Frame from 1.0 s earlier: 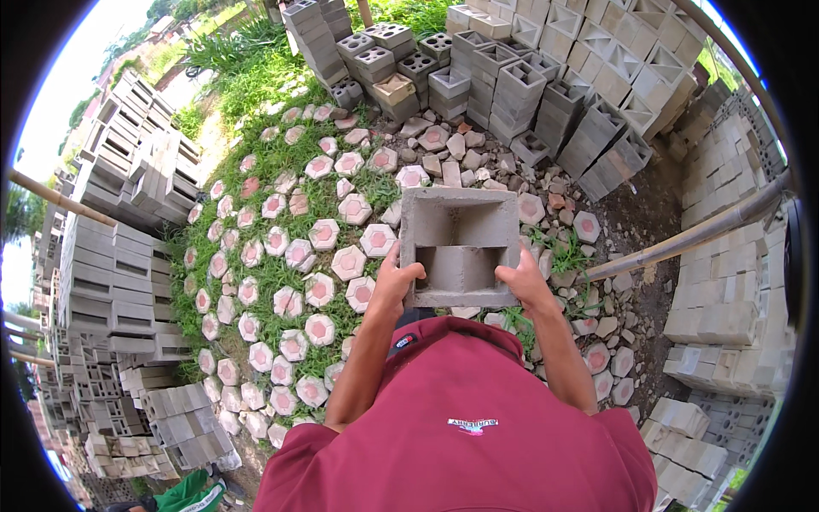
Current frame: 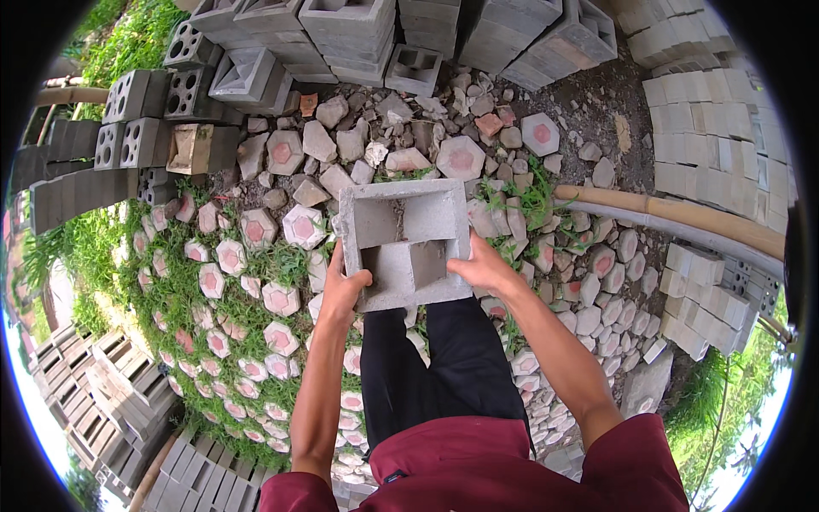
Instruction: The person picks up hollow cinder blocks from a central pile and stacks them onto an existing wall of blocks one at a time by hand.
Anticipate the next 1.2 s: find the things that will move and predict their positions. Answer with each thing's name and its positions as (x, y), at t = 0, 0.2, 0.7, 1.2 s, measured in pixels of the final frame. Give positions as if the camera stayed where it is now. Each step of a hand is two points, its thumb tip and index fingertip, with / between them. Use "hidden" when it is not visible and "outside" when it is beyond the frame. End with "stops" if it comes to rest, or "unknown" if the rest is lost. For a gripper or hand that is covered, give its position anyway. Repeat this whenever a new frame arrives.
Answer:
square gray hollow cinder block: (406, 243) (419, 201) (444, 107) (437, 81)
left hand: (368, 278)/(352, 237) (386, 223)/(372, 197) (409, 118)/(392, 112) (420, 94)/(420, 102)
right hand: (451, 264)/(452, 227) (459, 217)/(461, 192) (473, 135)/(478, 118) (460, 102)/(468, 91)

